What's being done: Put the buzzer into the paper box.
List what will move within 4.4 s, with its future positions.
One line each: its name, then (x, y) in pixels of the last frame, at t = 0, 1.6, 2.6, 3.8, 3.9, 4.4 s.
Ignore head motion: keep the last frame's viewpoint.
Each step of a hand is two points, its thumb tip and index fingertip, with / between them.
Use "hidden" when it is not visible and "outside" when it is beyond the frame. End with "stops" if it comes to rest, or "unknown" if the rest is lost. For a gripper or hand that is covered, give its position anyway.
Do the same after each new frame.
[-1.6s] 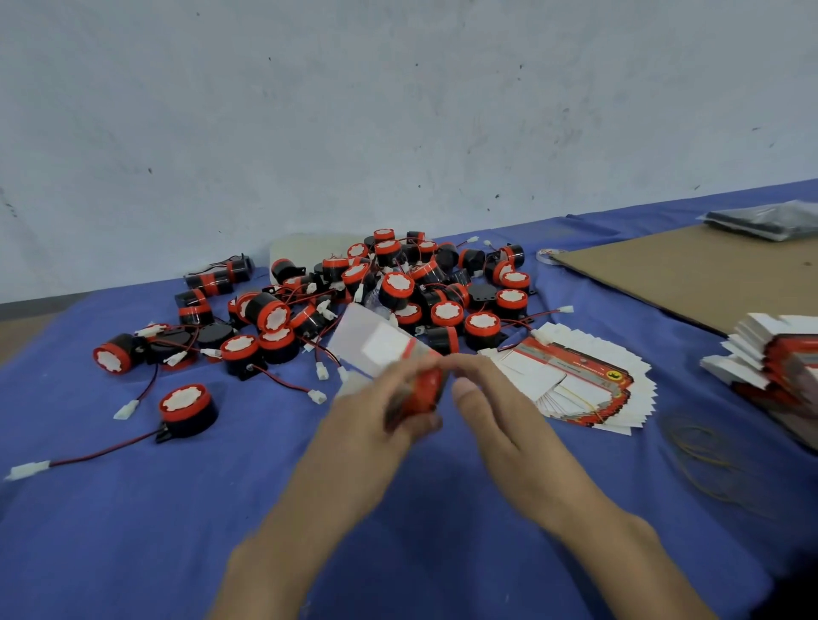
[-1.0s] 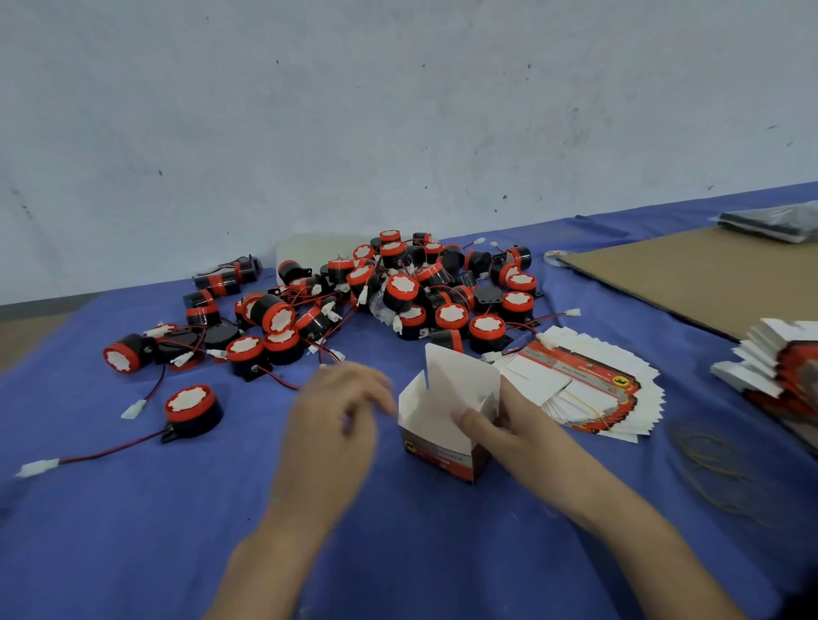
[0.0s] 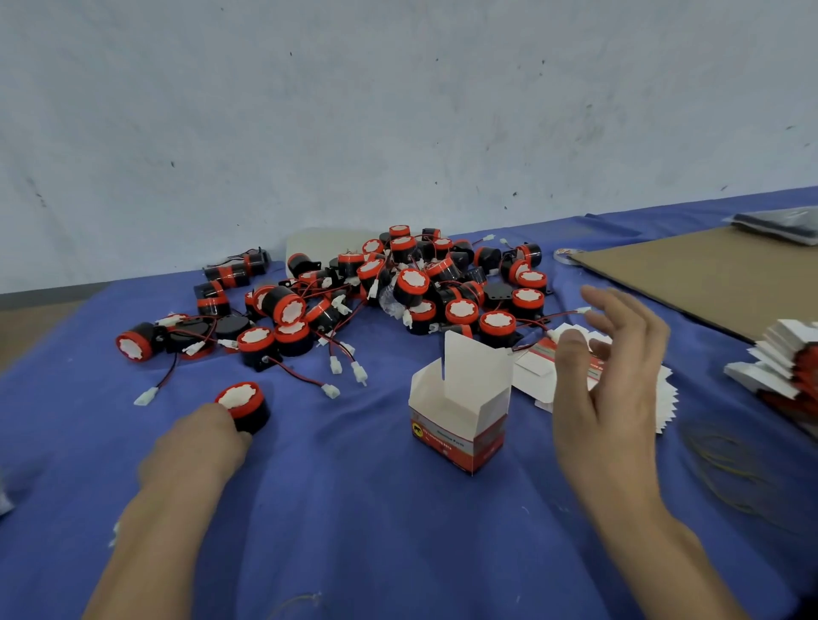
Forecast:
red and white paper box: (460, 415) (460, 415) (460, 415) (445, 417) stops
red and black wired buzzer: (243, 407) hidden hidden (436, 425) stops

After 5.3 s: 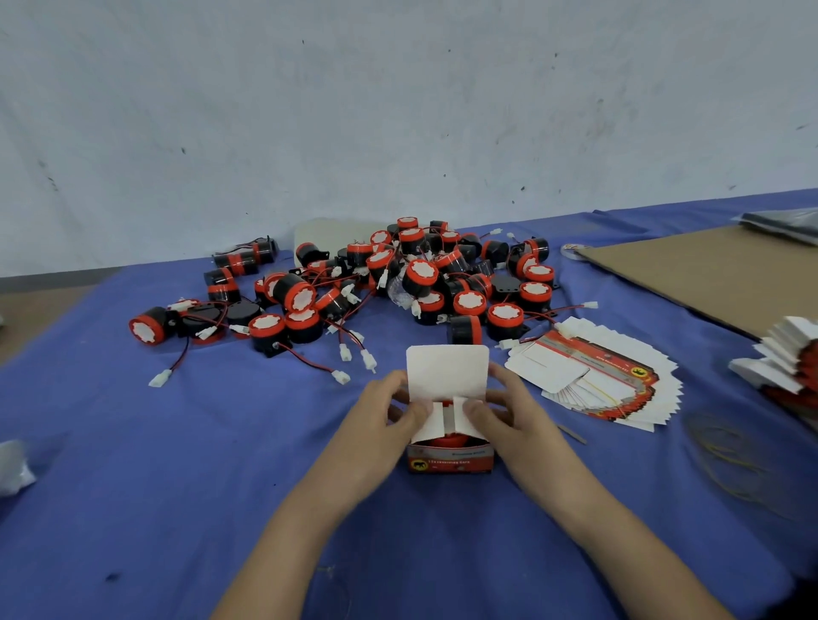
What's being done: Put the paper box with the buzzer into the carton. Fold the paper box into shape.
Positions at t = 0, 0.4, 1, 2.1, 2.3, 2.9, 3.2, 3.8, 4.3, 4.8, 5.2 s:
red and white paper box: (450, 424) (449, 437) (448, 442) (473, 414) (543, 395) hidden hidden hidden hidden hidden hidden
red and white paper box: hidden hidden hidden hidden hidden hidden hidden hidden (565, 363) (546, 352) (477, 421)
fanned stack of flat paper boxes: (599, 373) (599, 373) (599, 373) (599, 373) (599, 373) (599, 373) (599, 373) (599, 373) (629, 374) (584, 385) (528, 431)
left hand: (428, 393)/(439, 383) (401, 409)/(438, 411) (444, 426)/(444, 407) (446, 399)/(454, 385) (497, 375)/(501, 370) unknown
right hand: (469, 399)/(471, 364) (503, 422)/(462, 416) (470, 428)/(451, 410) (489, 380)/(474, 378) (566, 330)/(542, 322) (791, 445)/(765, 418) (658, 407)/(643, 363) (530, 388)/(539, 366) (565, 380)/(543, 369) (596, 346)/(569, 353) (539, 408)/(508, 378)

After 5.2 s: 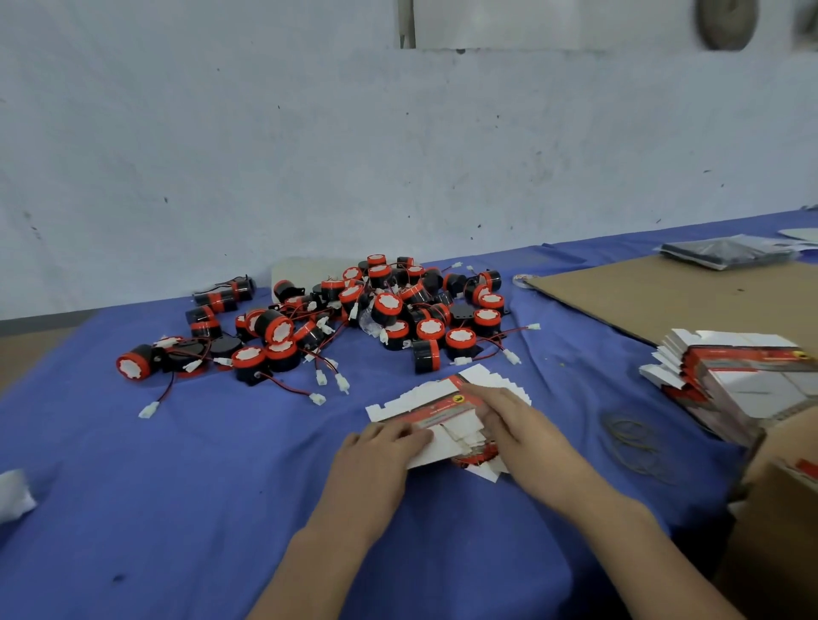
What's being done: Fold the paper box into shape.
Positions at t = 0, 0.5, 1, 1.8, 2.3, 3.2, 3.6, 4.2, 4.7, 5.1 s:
red and white paper box: (432, 424) (375, 399) (400, 408) (451, 350) (422, 381) (395, 389) (397, 396) (394, 401) (418, 396) (407, 399)
fanned stack of flat paper boxes: (467, 424) (463, 411) (483, 390) stops
left hand: (391, 449)/(431, 410) (359, 421)/(365, 394) (409, 375)/(412, 366) (384, 388)/(379, 344) (433, 417)/(388, 330) (389, 366)/(381, 333) (380, 364)/(378, 338) (388, 378)/(398, 360) (393, 371)/(410, 353) (418, 395)/(421, 368)
right hand: (480, 409)/(455, 387) (455, 443)/(453, 423) (430, 379)/(447, 331) (476, 335)/(438, 340) (421, 368)/(393, 391) (407, 360)/(388, 364) (400, 364)/(390, 381) (391, 377)/(382, 347) (414, 386)/(409, 365) (388, 398)/(399, 336)

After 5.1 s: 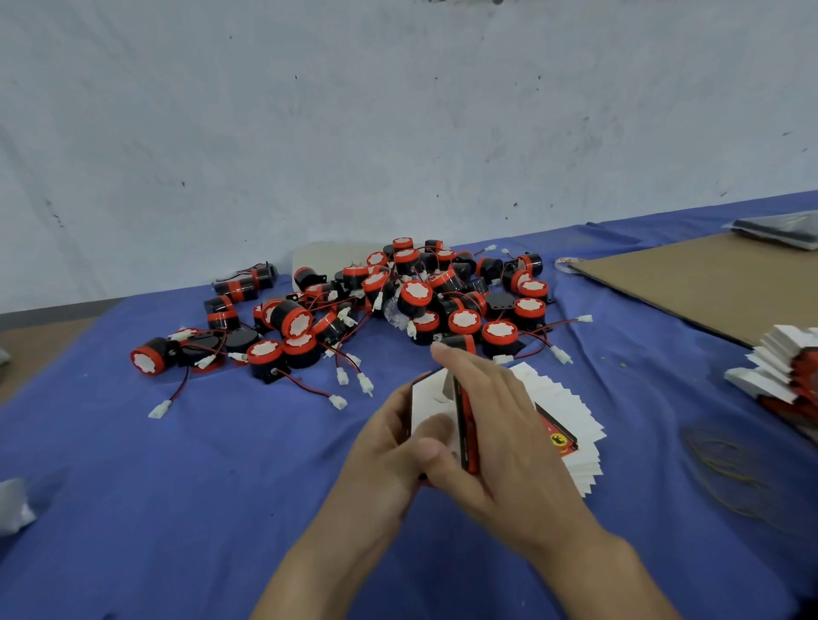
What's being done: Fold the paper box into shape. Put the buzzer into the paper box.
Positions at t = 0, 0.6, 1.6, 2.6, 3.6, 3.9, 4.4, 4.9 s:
red and white paper box: (444, 422) (425, 410) (401, 442) stops
red and black wired buzzer: (266, 359) (266, 359) (266, 359) (480, 289) (571, 340) (527, 311) (442, 330) (387, 398)
fanned stack of flat paper boxes: (557, 427) (557, 427) (540, 420) (577, 420) stops
left hand: (456, 413)/(459, 378) (397, 384)/(403, 354) (302, 396)/(300, 378) (411, 285)/(412, 296) (526, 363)/(542, 353) (508, 352)/(495, 285) (433, 324)/(424, 287) (379, 360)/(387, 345)
right hand: (420, 425)/(433, 340) (438, 413)/(431, 340) (448, 439)/(444, 399) (531, 273)/(505, 257) (626, 318)/(548, 311) (595, 289)/(514, 289) (487, 307)/(422, 320) (393, 459)/(411, 380)

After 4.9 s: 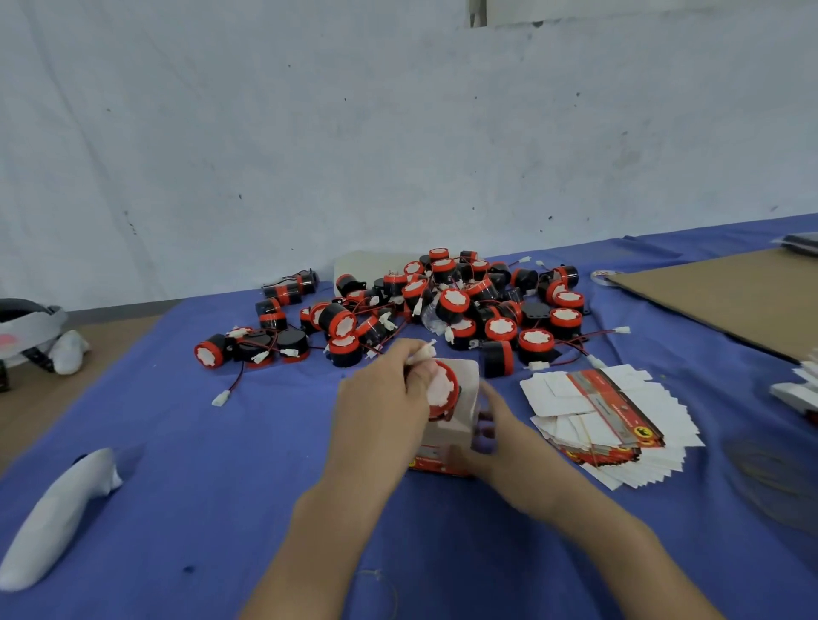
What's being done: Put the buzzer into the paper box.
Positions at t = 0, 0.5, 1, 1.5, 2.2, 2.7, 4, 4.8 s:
red and black wired buzzer: (437, 389) (439, 428) (431, 427) (432, 429) (441, 425) (449, 427) (447, 426) (442, 428)
left hand: (428, 356)/(435, 343) (425, 389)/(423, 388) (415, 406)/(422, 406) (405, 409)/(417, 403) (403, 386)/(422, 378) (431, 404)/(435, 395) (444, 418)/(427, 387) (410, 412)/(419, 417)
right hand: (437, 450)/(453, 379) (434, 454)/(450, 407) (443, 416)/(455, 418) (452, 412)/(467, 429) (451, 402)/(462, 393) (477, 396)/(453, 391) (458, 416)/(456, 381) (459, 413)/(459, 402)

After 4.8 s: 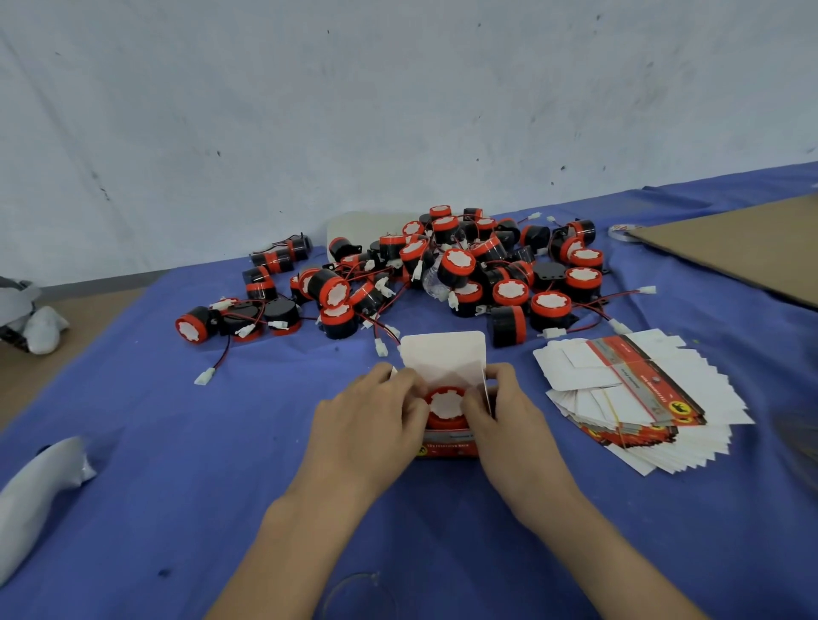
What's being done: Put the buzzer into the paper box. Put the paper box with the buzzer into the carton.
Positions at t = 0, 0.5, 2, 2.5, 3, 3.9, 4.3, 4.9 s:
red and white paper box: (446, 407) (442, 407) (461, 392) (463, 392) (458, 405) (458, 425) stops
red and black wired buzzer: (446, 407) (435, 410) (458, 398) (463, 396) hidden hidden hidden hidden
left hand: (409, 392)/(419, 396) (398, 389)/(407, 375) (432, 370)/(426, 373) (408, 351)/(426, 325) (430, 380)/(445, 368) (439, 403)/(445, 383) (441, 409)/(446, 407) (439, 436)/(444, 415)
right hand: (465, 391)/(465, 378) (446, 390)/(460, 383) (473, 386)/(490, 368) (474, 373)/(480, 363) (480, 380)/(475, 357) (479, 406)/(454, 383) (478, 414)/(458, 394) (482, 435)/(450, 398)

